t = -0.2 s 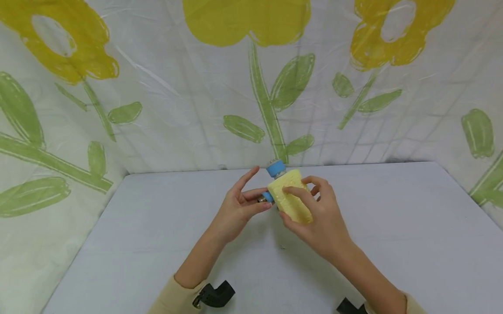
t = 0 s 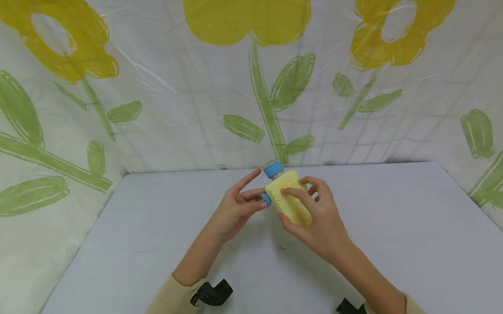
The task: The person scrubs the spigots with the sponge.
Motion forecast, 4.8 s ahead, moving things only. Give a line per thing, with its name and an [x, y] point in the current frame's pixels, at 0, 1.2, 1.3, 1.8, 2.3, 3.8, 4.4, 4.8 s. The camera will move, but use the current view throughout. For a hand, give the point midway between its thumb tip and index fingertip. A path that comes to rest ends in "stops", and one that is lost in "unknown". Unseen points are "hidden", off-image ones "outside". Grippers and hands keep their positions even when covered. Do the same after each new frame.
blue spigot: [273, 172] [263, 194] [262, 190] [261, 187] [264, 185] [269, 176] stops
yellow sponge: [288, 197] [284, 203] [284, 203] [285, 204] [288, 201] [301, 198] stops
left hand: [258, 185] [261, 190] [260, 189] [256, 184] [254, 178] [260, 163] [261, 164] [261, 167]
right hand: [280, 206] [278, 214] [277, 215] [278, 215] [281, 211] [292, 205] stops

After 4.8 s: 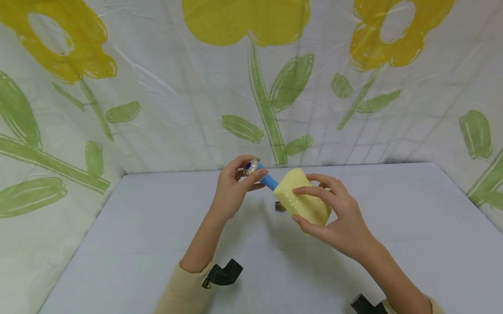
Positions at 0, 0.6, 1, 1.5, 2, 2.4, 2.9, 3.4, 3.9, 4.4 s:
blue spigot: [267, 180] [280, 183] [277, 184] [275, 187] [276, 188] [276, 189] [276, 189] [275, 188] [272, 191] [273, 182]
yellow sponge: [302, 199] [319, 182] [317, 185] [315, 187] [318, 187] [317, 187] [322, 182] [319, 184] [301, 193] [297, 197]
left hand: [260, 168] [271, 181] [267, 178] [267, 178] [267, 178] [266, 177] [268, 177] [265, 172] [269, 172] [269, 172]
right hand: [294, 208] [311, 184] [310, 187] [308, 190] [313, 187] [312, 187] [308, 187] [307, 191] [290, 202] [284, 204]

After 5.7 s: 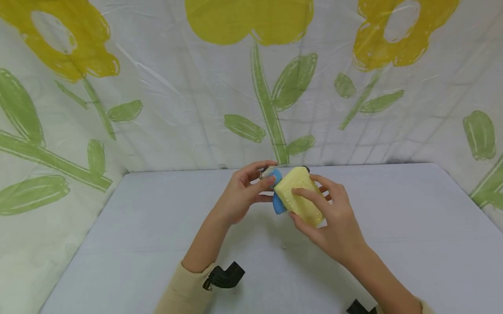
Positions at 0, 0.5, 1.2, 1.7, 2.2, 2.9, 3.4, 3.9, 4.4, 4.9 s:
blue spigot: [276, 181] [275, 182] [274, 178] [276, 177] [276, 179] [277, 180] [280, 185] [275, 184] [273, 192] [278, 192]
yellow sponge: [299, 196] [299, 198] [303, 198] [302, 199] [306, 201] [306, 199] [305, 206] [310, 197] [307, 199] [312, 192]
right hand: [289, 203] [289, 203] [293, 203] [292, 205] [295, 206] [296, 206] [299, 196] [299, 204] [297, 211] [305, 206]

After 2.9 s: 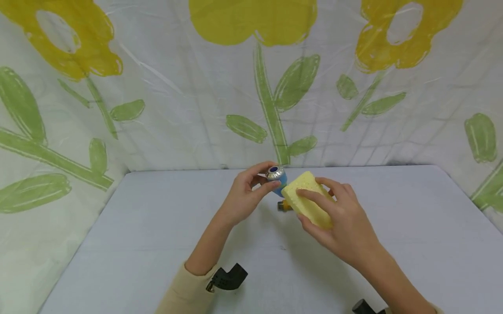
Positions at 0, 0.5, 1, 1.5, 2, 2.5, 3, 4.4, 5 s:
blue spigot: [278, 181] [282, 186] [276, 185] [275, 193] [280, 192] [282, 192] [294, 185] [285, 175] [288, 178]
yellow sponge: [307, 200] [307, 207] [312, 198] [308, 200] [313, 193] [319, 188] [315, 189] [305, 199] [307, 198]
left hand: [276, 176] [274, 175] [273, 175] [274, 176] [275, 175] [273, 175] [274, 178] [264, 172] [266, 175]
right hand: [298, 206] [301, 196] [301, 205] [298, 212] [307, 206] [310, 200] [316, 186] [305, 190] [306, 191]

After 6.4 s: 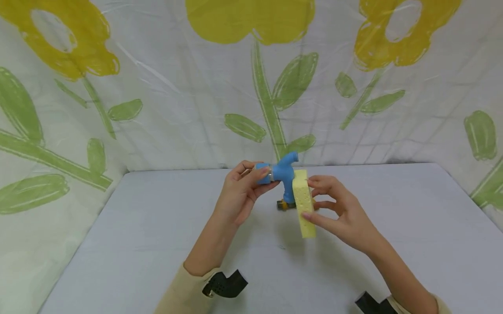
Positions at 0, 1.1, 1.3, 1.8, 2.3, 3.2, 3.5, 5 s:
blue spigot: [284, 174] [283, 171] [284, 172] [289, 174] [288, 174] [285, 172] [287, 175] [289, 187]
yellow sponge: [303, 203] [307, 206] [308, 202] [310, 198] [311, 199] [314, 201] [316, 198] [304, 195]
left hand: [261, 170] [258, 168] [261, 170] [269, 172] [265, 173] [263, 170] [267, 168] [278, 176]
right hand: [302, 199] [303, 196] [304, 189] [308, 180] [308, 181] [312, 181] [308, 183] [301, 183]

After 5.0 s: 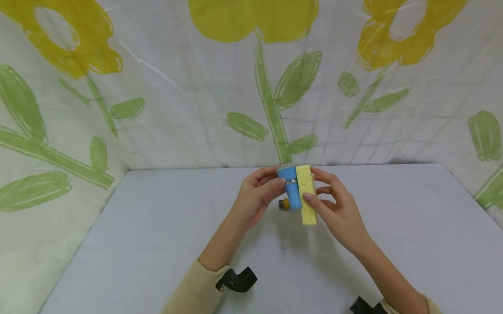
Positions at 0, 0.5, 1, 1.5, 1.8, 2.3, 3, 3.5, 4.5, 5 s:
blue spigot: [292, 187] [284, 187] [280, 185] [280, 184] [280, 184] [283, 186] [290, 192] [287, 188] [287, 182] [286, 183]
yellow sponge: [307, 194] [299, 188] [293, 171] [293, 168] [292, 169] [298, 173] [307, 166] [306, 168] [311, 163] [315, 170]
right hand: [304, 182] [298, 178] [290, 161] [291, 157] [292, 159] [297, 161] [307, 156] [307, 157] [314, 151] [314, 155]

